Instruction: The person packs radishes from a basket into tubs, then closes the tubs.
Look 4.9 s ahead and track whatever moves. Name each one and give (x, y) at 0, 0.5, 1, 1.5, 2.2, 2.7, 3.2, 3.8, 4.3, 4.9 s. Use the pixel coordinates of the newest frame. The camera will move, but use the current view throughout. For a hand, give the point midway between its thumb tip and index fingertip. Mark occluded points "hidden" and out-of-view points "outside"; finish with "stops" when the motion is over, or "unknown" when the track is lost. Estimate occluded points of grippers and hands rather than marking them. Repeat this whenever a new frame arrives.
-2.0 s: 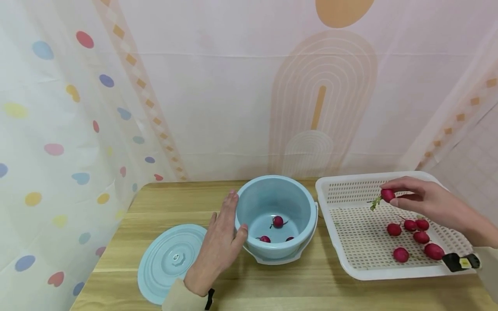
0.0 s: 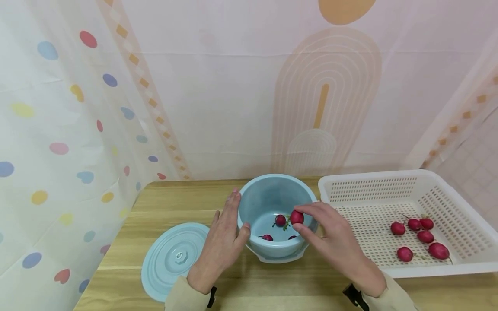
red radish with green leaves: (296, 218) (287, 231) hidden hidden hidden hidden hidden hidden hidden hidden
right hand: (283, 219) (274, 217) (285, 220) (329, 214) (376, 212) (390, 224) (390, 233) (383, 240) (384, 245) (388, 250)

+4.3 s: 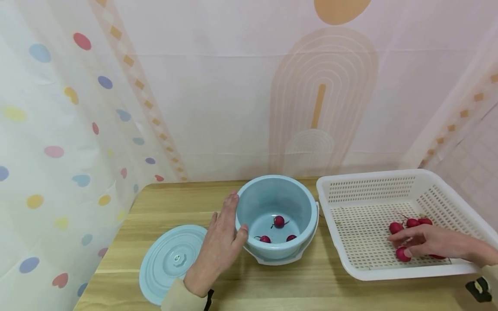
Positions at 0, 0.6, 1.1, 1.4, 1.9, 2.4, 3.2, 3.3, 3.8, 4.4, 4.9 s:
red radish: (403, 254) (403, 254) (405, 241) (406, 233) (407, 226) (400, 222) (370, 217) (367, 218) (343, 215) (307, 218) (293, 221)
right hand: (383, 245) (386, 250) (389, 239) (389, 232) (395, 223) (389, 220) (360, 220) (356, 220) (333, 217) (295, 223) (279, 222)

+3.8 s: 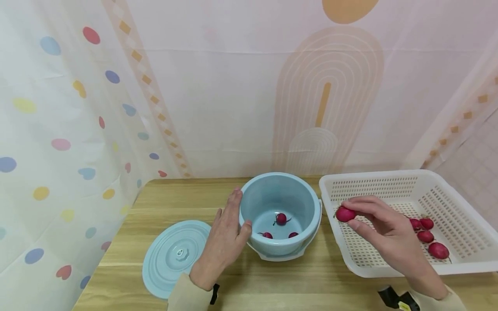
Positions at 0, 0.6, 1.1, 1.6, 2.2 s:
red radish: (345, 213) (310, 216) (296, 218) hidden hidden
right hand: (335, 216) (297, 220) (282, 219) (287, 217) (326, 218)

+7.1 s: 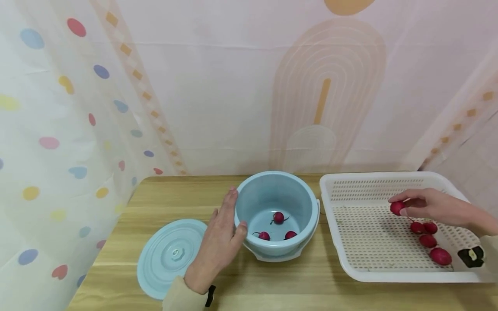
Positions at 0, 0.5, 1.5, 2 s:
red radish: (398, 207) (404, 199) (391, 202) (375, 213)
right hand: (382, 208) (389, 198) (379, 200) (362, 212)

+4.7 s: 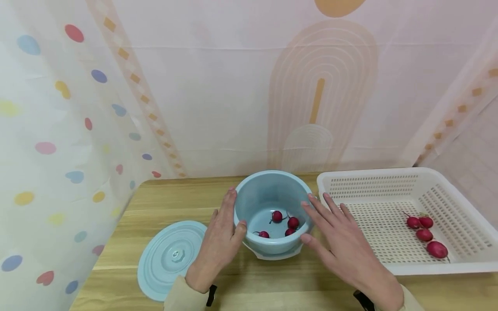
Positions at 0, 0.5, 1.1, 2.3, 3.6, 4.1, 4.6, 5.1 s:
right hand: (290, 218) (321, 217) (354, 217) (400, 219) (406, 226) (400, 233) stops

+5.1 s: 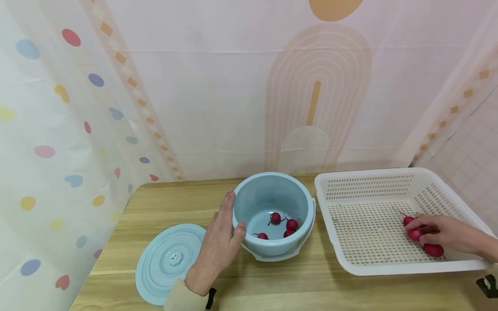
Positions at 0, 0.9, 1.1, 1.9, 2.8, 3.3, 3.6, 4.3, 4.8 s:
red radish with thin root: (416, 234) (416, 221) (411, 220) (390, 210) (362, 206) (338, 205) (325, 205) (297, 210) (288, 214)
right hand: (399, 233) (400, 221) (398, 220) (380, 209) (352, 210) (327, 207) (314, 208) (286, 212) (275, 216)

